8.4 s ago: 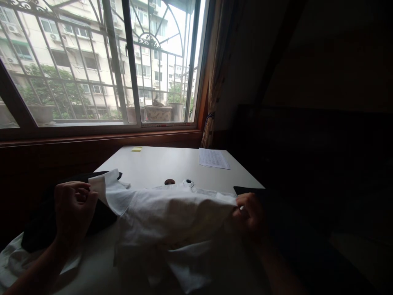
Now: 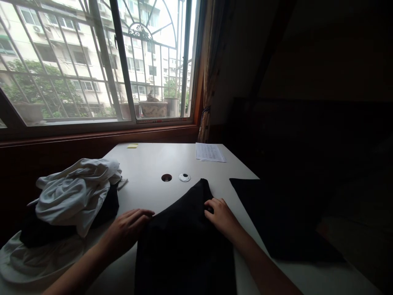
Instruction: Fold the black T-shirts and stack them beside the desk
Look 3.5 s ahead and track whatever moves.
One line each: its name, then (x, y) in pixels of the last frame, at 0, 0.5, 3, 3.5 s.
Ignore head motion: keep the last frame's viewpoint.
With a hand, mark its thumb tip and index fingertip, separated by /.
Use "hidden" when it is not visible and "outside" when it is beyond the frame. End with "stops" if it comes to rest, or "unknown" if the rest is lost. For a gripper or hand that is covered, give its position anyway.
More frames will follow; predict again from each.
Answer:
plain black T-shirt: (185, 242) (174, 223) (166, 238) (168, 241)
left hand: (147, 222)/(152, 223) (111, 196)/(110, 197) (118, 200)/(117, 197) (144, 223)/(151, 203)
right hand: (206, 210)/(202, 207) (228, 189)/(229, 195) (228, 191)/(229, 189) (237, 187)/(239, 184)

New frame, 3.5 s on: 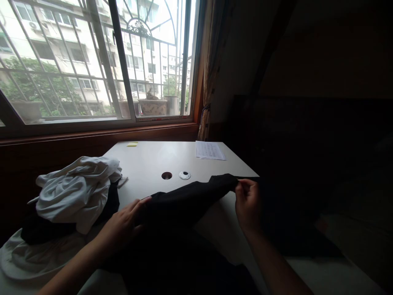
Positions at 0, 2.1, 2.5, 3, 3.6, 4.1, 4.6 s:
plain black T-shirt: (169, 238) (72, 207) (51, 211) stops
black T-shirt with white and yellow print: (284, 219) (284, 219) (287, 220) (283, 221) (204, 229) (206, 232) (206, 232)
left hand: (145, 220)/(151, 201) (103, 171)/(102, 163) (135, 192)/(142, 186) (150, 215)/(156, 217) (162, 226)/(168, 213) (160, 223)/(171, 216) (160, 225)/(172, 220)
right hand: (238, 184)/(239, 182) (223, 193)/(217, 189) (253, 196)/(255, 198) (247, 197)/(249, 202) (216, 194)/(212, 196) (210, 203)/(207, 206) (212, 206)/(209, 209)

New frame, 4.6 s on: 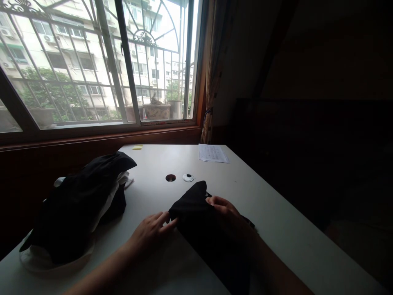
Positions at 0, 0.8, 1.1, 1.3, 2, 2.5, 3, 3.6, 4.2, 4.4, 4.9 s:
black T-shirt with white and yellow print: (209, 231) (166, 232) (170, 220) (176, 227) (174, 239) (191, 224) (198, 216) (197, 237) (197, 249) (193, 236) (190, 220)
left hand: (165, 226)/(176, 221) (114, 191)/(115, 187) unknown
right hand: (214, 207)/(212, 210) (227, 193)/(227, 197) (236, 188)/(234, 190) (240, 187)/(238, 189) (201, 222)/(196, 220) (229, 190)/(227, 188) (244, 188)/(242, 187) (220, 203)/(214, 221) (197, 224)/(195, 229) (220, 190)/(218, 193) (260, 186)/(270, 186)

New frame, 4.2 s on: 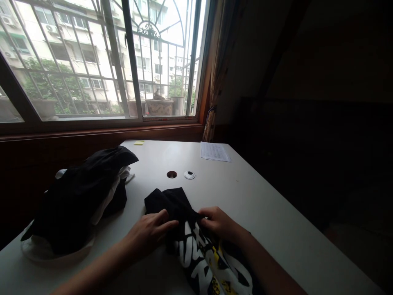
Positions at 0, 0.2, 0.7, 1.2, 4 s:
black T-shirt with white and yellow print: (200, 246) (196, 232) (194, 216) (191, 220) (120, 171)
left hand: (164, 232)/(177, 222) (153, 215)/(165, 212) (132, 193)/(135, 190) (141, 207)/(147, 208) (112, 173)/(115, 163)
right hand: (199, 221)/(197, 225) (224, 188)/(221, 191) (264, 186)/(275, 186) (197, 218)/(195, 213) (193, 223)/(186, 224)

